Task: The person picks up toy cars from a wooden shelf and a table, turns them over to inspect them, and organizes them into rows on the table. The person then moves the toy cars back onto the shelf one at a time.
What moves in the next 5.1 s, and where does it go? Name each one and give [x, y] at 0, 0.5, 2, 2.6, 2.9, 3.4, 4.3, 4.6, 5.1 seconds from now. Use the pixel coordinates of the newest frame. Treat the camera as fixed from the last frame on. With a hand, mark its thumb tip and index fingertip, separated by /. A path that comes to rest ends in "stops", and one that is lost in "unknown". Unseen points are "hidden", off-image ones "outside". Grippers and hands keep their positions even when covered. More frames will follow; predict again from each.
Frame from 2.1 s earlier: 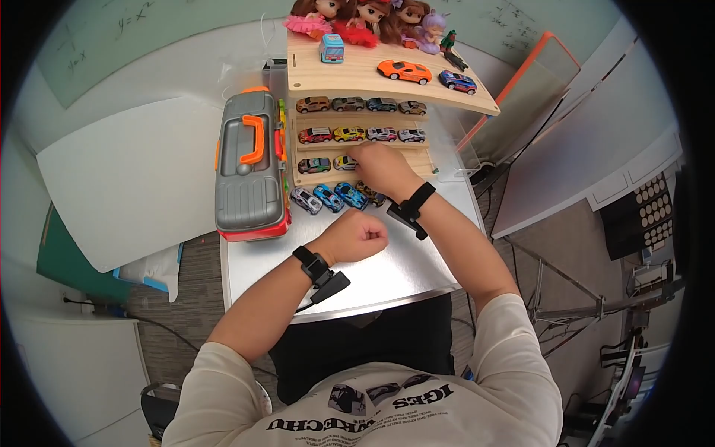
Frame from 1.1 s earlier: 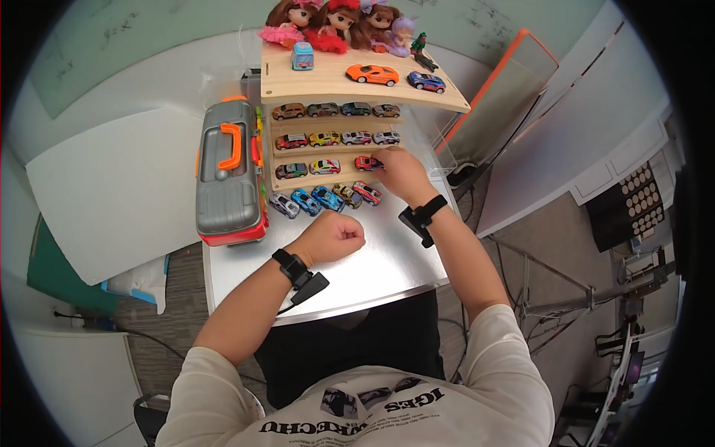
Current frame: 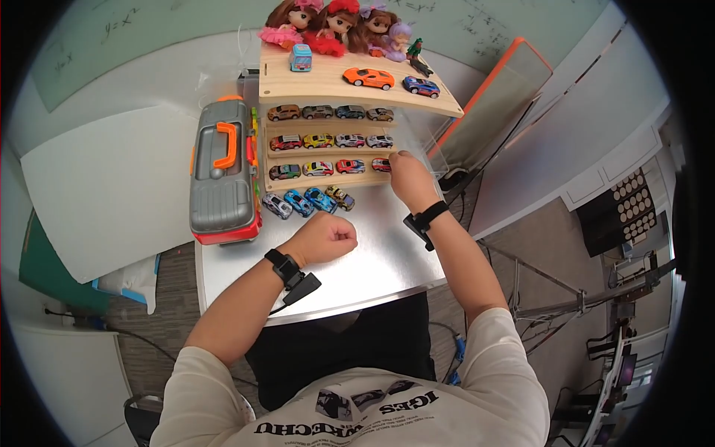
gold and black toy car: [340, 198] [340, 198] [359, 179] [365, 183] [363, 182] stops
light blue toy race car: [298, 202] [298, 202] [298, 202] [298, 202] [298, 202] [299, 214] [342, 211] stops
blue and black patterned toy car: [320, 200] [320, 200] [320, 200] [320, 200] [320, 200] [320, 200] [358, 212] stops
left hand: [352, 243]/[349, 245] [352, 244]/[349, 246] [347, 233]/[345, 235] [312, 225]/[299, 195] [317, 225]/[307, 200] [318, 227]/[307, 200] [363, 229]/[359, 198] [358, 234]/[357, 199] [357, 227]/[354, 196]
right hand: [397, 170]/[395, 168] [392, 169]/[391, 168] [367, 182]/[357, 179] [369, 182]/[367, 186] [368, 183]/[365, 185] [366, 182]/[364, 184] [370, 180]/[365, 181] stops

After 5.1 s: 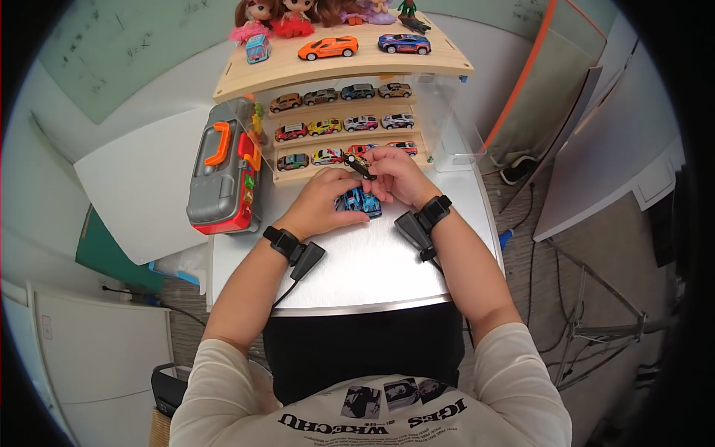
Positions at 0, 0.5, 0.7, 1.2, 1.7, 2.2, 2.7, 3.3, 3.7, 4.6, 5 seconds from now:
light blue toy race car: [353, 200] [341, 172] [326, 164] [321, 171] [316, 170] [312, 172] [310, 172] [312, 173] [301, 211] [300, 191] [306, 270]
left hand: [363, 221]/[360, 185] [351, 185]/[345, 165] [312, 149]/[335, 153] [304, 158]/[332, 155] [304, 159]/[325, 156] [297, 158]/[323, 159] [303, 158]/[317, 157] [296, 161]/[317, 160] [306, 209]/[299, 187] [290, 211]/[295, 191] [293, 277]/[301, 246]

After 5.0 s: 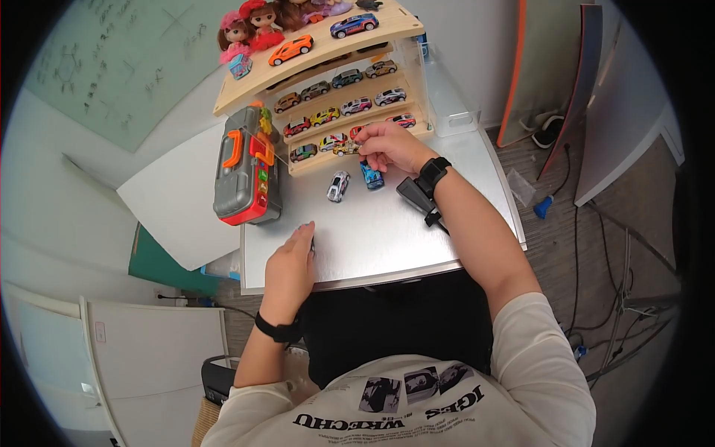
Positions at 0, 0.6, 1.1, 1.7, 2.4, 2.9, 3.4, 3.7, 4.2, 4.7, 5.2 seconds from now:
light blue toy race car: [312, 242] [306, 243] [304, 239] [307, 213] [309, 177] [306, 182] stops
silver toy race car: [338, 187] [338, 187] [338, 187] [338, 187] [338, 187] [338, 179] [334, 188] [321, 247] [330, 208] [324, 228] [327, 211]
left hand: [307, 252]/[310, 223] [310, 263]/[295, 236] [307, 245]/[298, 226] [309, 217]/[303, 207] [315, 181]/[304, 177] [340, 183]/[333, 176] [335, 197]/[327, 191] [324, 261]/[316, 243] [332, 223]/[327, 206] [326, 242]/[317, 224] [332, 222]/[322, 207]

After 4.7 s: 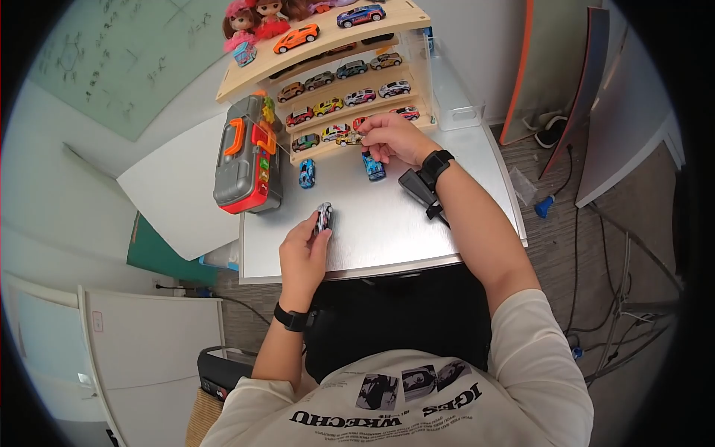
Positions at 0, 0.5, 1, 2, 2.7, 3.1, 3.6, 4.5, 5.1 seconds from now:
silver toy race car: [324, 218] [327, 200] [335, 163] stops
left hand: [326, 232]/[317, 213] [333, 212]/[323, 196] [341, 172]/[330, 165] [308, 175]/[303, 170] [314, 176]/[307, 168] [337, 181]/[334, 164] [329, 174]/[331, 160] [377, 181]/[371, 157] [370, 174]/[363, 157]

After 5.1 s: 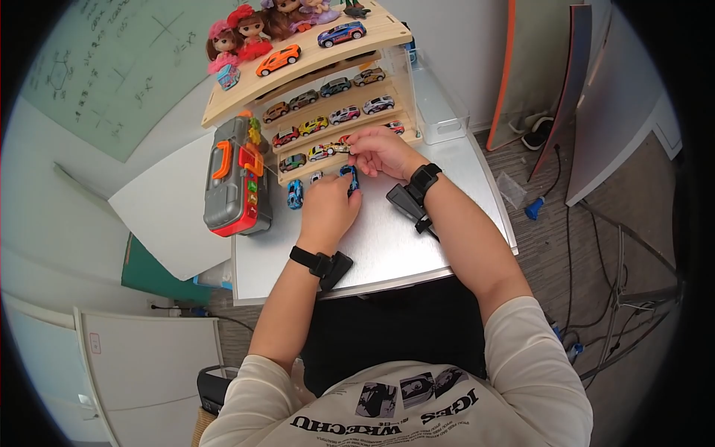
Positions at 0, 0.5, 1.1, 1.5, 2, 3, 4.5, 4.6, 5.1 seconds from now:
gold and black toy car: [337, 149] [336, 149] [338, 155] [347, 168] [297, 236] [324, 230] [400, 227] [414, 234] [455, 231]
left hand: [357, 192]/[350, 176] [352, 185]/[338, 172] [334, 157]/[328, 151] [343, 179]/[337, 158] [293, 248]/[289, 232] [324, 240]/[324, 225] [390, 234]/[387, 210] [390, 236]/[386, 216] [370, 220]/[370, 216]
right hand: [352, 146]/[349, 144] [352, 146]/[348, 145] [353, 146]/[346, 148] [352, 144]/[345, 151] [350, 144]/[346, 154] [354, 134]/[349, 150] [410, 236]/[416, 224] [423, 239]/[430, 228] [466, 233]/[478, 223]

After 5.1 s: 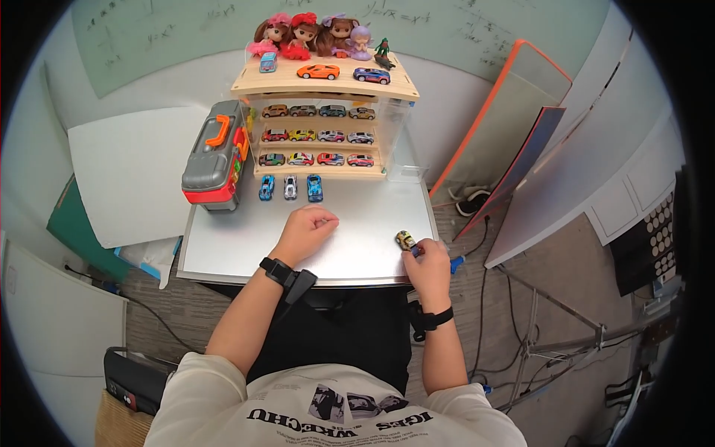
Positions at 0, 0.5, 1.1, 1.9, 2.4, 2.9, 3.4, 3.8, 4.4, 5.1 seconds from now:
gold and black toy car: [408, 242] [330, 187] [330, 187] [339, 165] [345, 164] [351, 157] [339, 162] [333, 164] [339, 166] [334, 172]
left hand: [335, 224]/[334, 222] [335, 223]/[332, 222] [333, 221]/[332, 220] [329, 217]/[330, 217] [331, 219]/[330, 220] [341, 176]/[328, 149] [336, 181]/[328, 151] [339, 182]/[326, 153] [335, 184]/[327, 153] [311, 171]/[310, 153]
right hand: [409, 253]/[419, 247] [413, 246]/[424, 245] [361, 226]/[373, 213] [349, 163]/[346, 170] [353, 161]/[349, 168] [357, 156]/[352, 163] [349, 161]/[339, 166] [350, 164]/[334, 168] [346, 165]/[340, 170] [338, 178]/[341, 178]

